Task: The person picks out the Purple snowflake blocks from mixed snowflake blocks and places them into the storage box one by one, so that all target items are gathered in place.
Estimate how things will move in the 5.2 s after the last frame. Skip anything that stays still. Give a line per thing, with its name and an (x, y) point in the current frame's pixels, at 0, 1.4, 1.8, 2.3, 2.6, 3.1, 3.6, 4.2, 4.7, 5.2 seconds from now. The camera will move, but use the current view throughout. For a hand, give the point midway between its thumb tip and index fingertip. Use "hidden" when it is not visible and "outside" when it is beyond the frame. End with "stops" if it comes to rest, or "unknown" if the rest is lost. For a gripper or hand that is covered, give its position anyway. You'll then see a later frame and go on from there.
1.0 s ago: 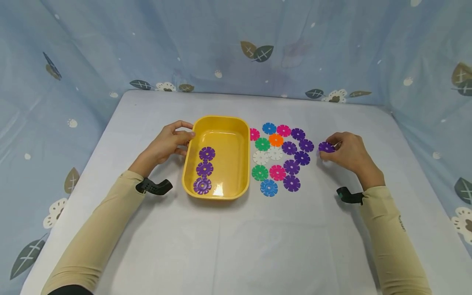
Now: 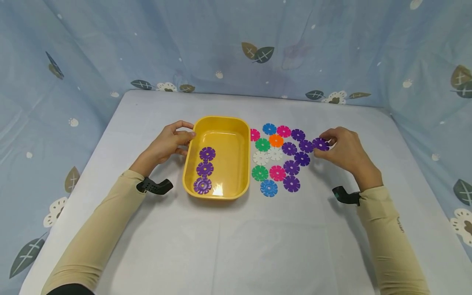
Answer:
purple snowflake block: (321, 144) (288, 137) (273, 135) (255, 135) (244, 134) (226, 132) (214, 132) (207, 134) (207, 136) (208, 140)
right hand: (318, 146) (283, 138) (267, 137) (248, 137) (238, 137) (219, 133) (206, 134) (200, 138) stops

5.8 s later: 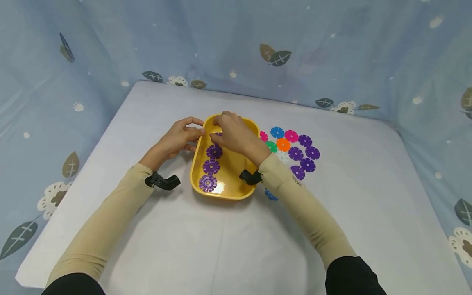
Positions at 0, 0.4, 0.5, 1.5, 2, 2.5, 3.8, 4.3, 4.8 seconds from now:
right hand: (209, 131) (234, 124) (246, 124) (315, 166) (304, 193) (298, 192) (296, 193) (296, 196) (299, 197)

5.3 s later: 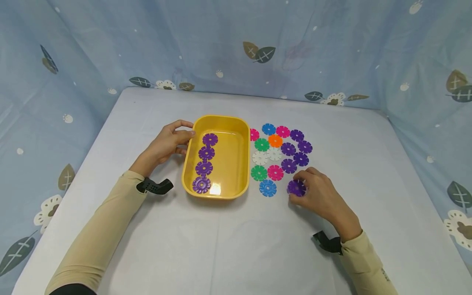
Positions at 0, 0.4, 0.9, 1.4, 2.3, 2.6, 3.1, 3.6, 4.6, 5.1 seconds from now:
purple snowflake block: (296, 188) (298, 182) (296, 176) (286, 168) (247, 166) (233, 170) (220, 175) (216, 179) (216, 184) (216, 183)
right hand: (292, 190) (293, 184) (292, 176) (279, 171) (239, 170) (226, 173) (212, 178) (208, 182) (208, 188) (209, 187)

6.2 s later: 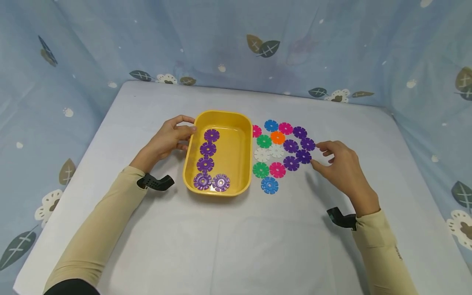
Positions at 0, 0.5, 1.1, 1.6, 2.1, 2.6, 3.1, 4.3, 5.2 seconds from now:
purple snowflake block: (303, 157) (303, 157) (304, 157) (304, 156) (304, 158) (305, 163) (309, 163) (305, 159) (282, 158)
right hand: (313, 154) (311, 165) (303, 158) (302, 157) (301, 160) (302, 165) (305, 165) (302, 160) (276, 160)

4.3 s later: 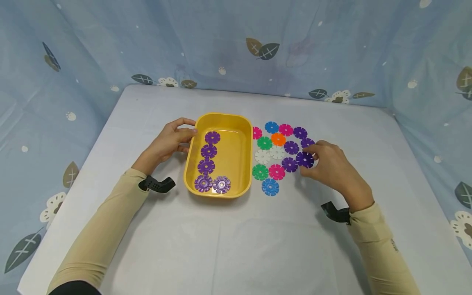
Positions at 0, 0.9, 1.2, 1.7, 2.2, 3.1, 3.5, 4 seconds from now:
purple snowflake block: (305, 160) (282, 159) (272, 157) (256, 157) (242, 157) (224, 163) (221, 165) (220, 166)
right hand: (302, 162) (276, 162) (266, 161) (250, 162) (235, 162) (217, 168) stops

